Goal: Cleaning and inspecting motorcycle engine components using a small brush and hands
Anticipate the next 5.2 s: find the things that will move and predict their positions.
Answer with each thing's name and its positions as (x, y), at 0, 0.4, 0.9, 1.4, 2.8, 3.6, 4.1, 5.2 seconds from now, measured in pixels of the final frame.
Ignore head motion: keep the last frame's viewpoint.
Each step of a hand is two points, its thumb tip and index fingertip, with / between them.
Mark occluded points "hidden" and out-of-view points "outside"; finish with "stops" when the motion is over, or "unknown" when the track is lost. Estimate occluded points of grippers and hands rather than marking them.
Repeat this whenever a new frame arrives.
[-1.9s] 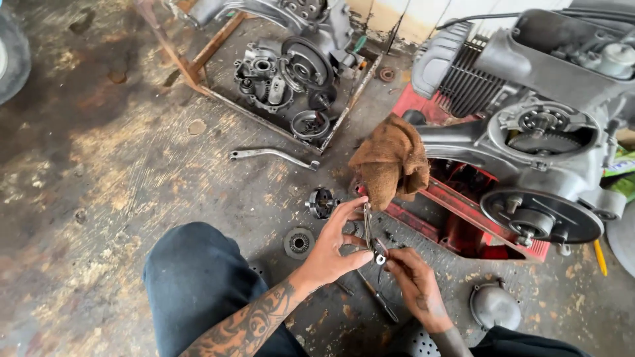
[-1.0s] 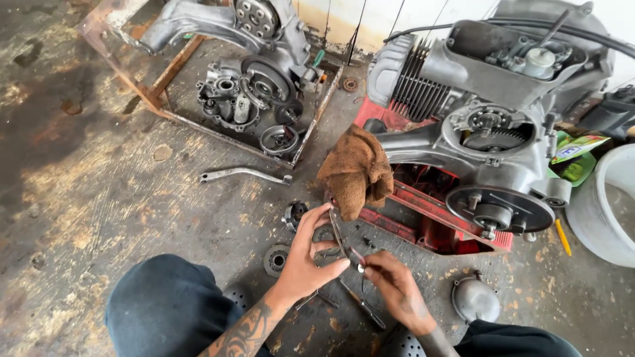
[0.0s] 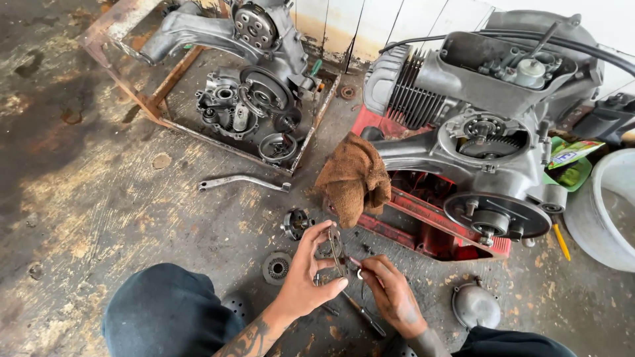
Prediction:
left hand: (342, 282)/(332, 224) (342, 279)/(329, 223) (343, 274)/(327, 219) (340, 276)/(329, 221) (326, 271)/(345, 233) (320, 266)/(339, 228) stops
right hand: (365, 275)/(358, 265) (360, 285)/(354, 273) (363, 278)/(355, 268) (369, 272)/(361, 261) (382, 273)/(374, 258) (368, 285)/(362, 277) (378, 271)/(371, 262) (373, 276)/(370, 265)

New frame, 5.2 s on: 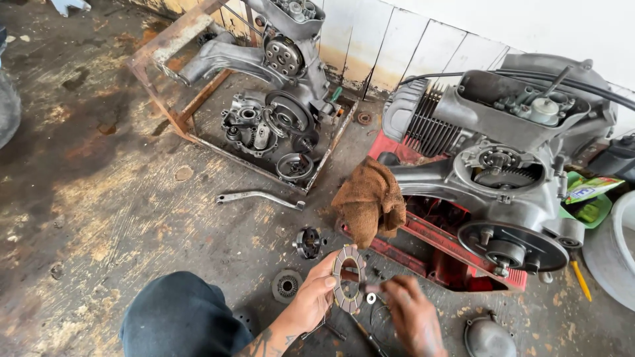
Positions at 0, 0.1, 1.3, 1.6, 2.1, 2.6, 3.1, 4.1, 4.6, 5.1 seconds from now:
ring-shaped clutch friction plate: (349, 279) (348, 280) (352, 283) (351, 283) (352, 283) (353, 287) (353, 290) (362, 301) (362, 306) (363, 309)
small red-handled brush: (373, 289) (376, 282) (370, 302) (373, 301) (379, 287) (376, 302) (379, 299) (385, 293) (387, 296) (388, 290)
left hand: (334, 280)/(355, 250) (334, 279)/(355, 249) (334, 274)/(363, 258) (332, 274)/(363, 257) (333, 275)/(364, 257) (334, 278)/(363, 267) (335, 274)/(367, 274) (343, 290)/(377, 285) (346, 301)/(375, 286) (349, 303)/(380, 285)
right hand: (385, 298)/(382, 287) (393, 293)/(389, 281) (384, 309)/(380, 296) (386, 305)/(382, 295) (400, 293)/(396, 285) (392, 305)/(389, 295) (396, 304)/(391, 291) (398, 299)/(394, 285) stops

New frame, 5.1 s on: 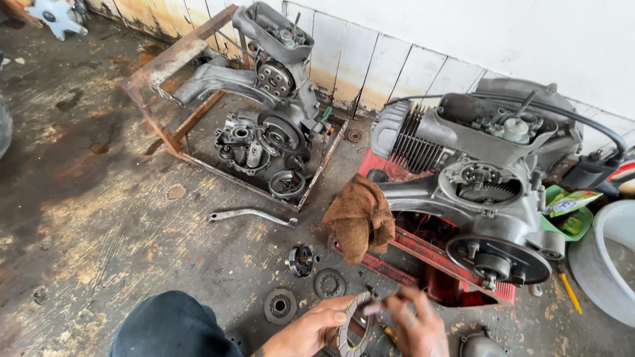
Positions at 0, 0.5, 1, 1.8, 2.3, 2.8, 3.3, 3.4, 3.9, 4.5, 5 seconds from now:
ring-shaped clutch friction plate: (355, 326) (359, 330) (362, 318) (347, 292) (343, 292) stops
small red-handled brush: (380, 306) (381, 309) (377, 304) (362, 323) (360, 320) (361, 318) (363, 316) (360, 316) (361, 320) (359, 316) (356, 318)
left hand: (340, 320)/(371, 301) (346, 327)/(376, 312) (351, 331)/(367, 288) (354, 322)/(339, 262) (352, 320)/(335, 263) (350, 315)/(332, 258) (350, 316)/(331, 261) (349, 317)/(332, 262) (352, 321)/(335, 264) (350, 321)/(331, 265) (348, 321)/(326, 264)
right hand: (394, 315)/(386, 300) (394, 315)/(386, 301) (382, 314)/(378, 302) (364, 329)/(357, 320) (363, 327)/(354, 317) (361, 323)/(354, 314) (363, 324)/(357, 311) (362, 324)/(359, 317) (360, 327)/(356, 318) (360, 329)/(355, 320) (355, 326)/(354, 320)

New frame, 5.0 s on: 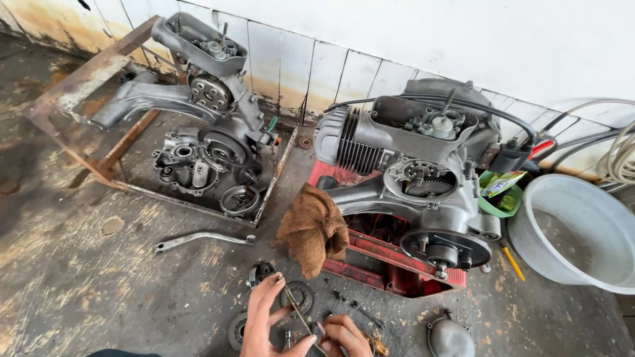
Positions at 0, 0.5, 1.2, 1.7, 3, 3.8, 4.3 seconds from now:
ring-shaped clutch friction plate: (299, 310) (310, 307) (305, 315) (301, 314) (304, 316) (314, 320) (328, 335)
small red-handled brush: (321, 332) (332, 326) (323, 327) (322, 327) (322, 333) (336, 330) (342, 313)
left hand: (311, 340)/(282, 284) (322, 336)/(296, 279) (317, 345)/(291, 289) (312, 346)/(287, 288) (315, 346)/(291, 289) (319, 346)/(312, 291) (317, 353)/(330, 306)
right hand: (321, 341)/(320, 335) (330, 338)/(327, 325) (328, 343)/(321, 332) (328, 344)/(322, 333) (328, 346)/(324, 338) (334, 336)/(336, 329) (348, 323)/(345, 313)

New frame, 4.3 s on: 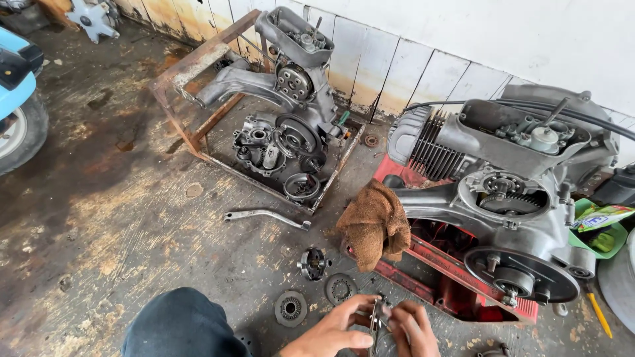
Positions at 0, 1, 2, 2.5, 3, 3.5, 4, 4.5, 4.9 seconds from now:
ring-shaped clutch friction plate: (375, 328) (373, 326) (371, 329) (374, 317) (372, 316) (377, 321) (377, 324) (373, 325) (371, 323)
right hand: (392, 324)/(391, 314) (396, 322)/(393, 311) (389, 327)/(383, 313) (380, 322)/(382, 314) (375, 318)/(379, 315) (385, 323)/(387, 316) (392, 323)/(386, 308) (392, 322)/(391, 312) (384, 329)/(383, 319)

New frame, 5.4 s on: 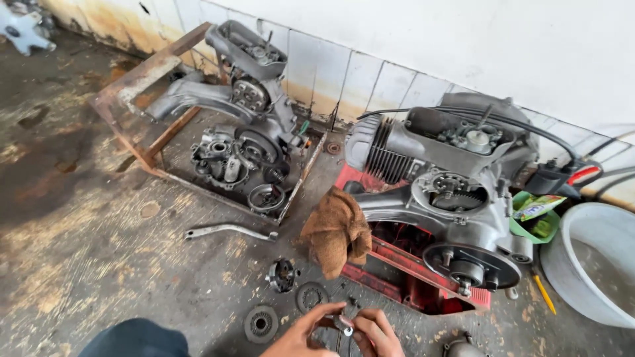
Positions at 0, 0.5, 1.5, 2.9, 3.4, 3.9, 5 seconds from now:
ring-shaped clutch friction plate: (341, 331) (340, 329) (326, 329) (309, 297) (333, 332) stops
small red-handled brush: (348, 322) (351, 314) (351, 307) (334, 324) (341, 322) (344, 313) (337, 328)
left hand: (334, 355)/(346, 306) (328, 352)/(344, 300) (305, 329)/(337, 295) (316, 330)/(299, 271) (322, 350)/(335, 299) (324, 351)/(339, 296) (314, 332)/(338, 299)
right hand: (354, 332)/(352, 325) (360, 330)/(356, 320) (367, 321)/(362, 311) (347, 350)/(341, 344) (353, 344)/(350, 333) (355, 336)/(352, 327) (348, 348)/(347, 340)

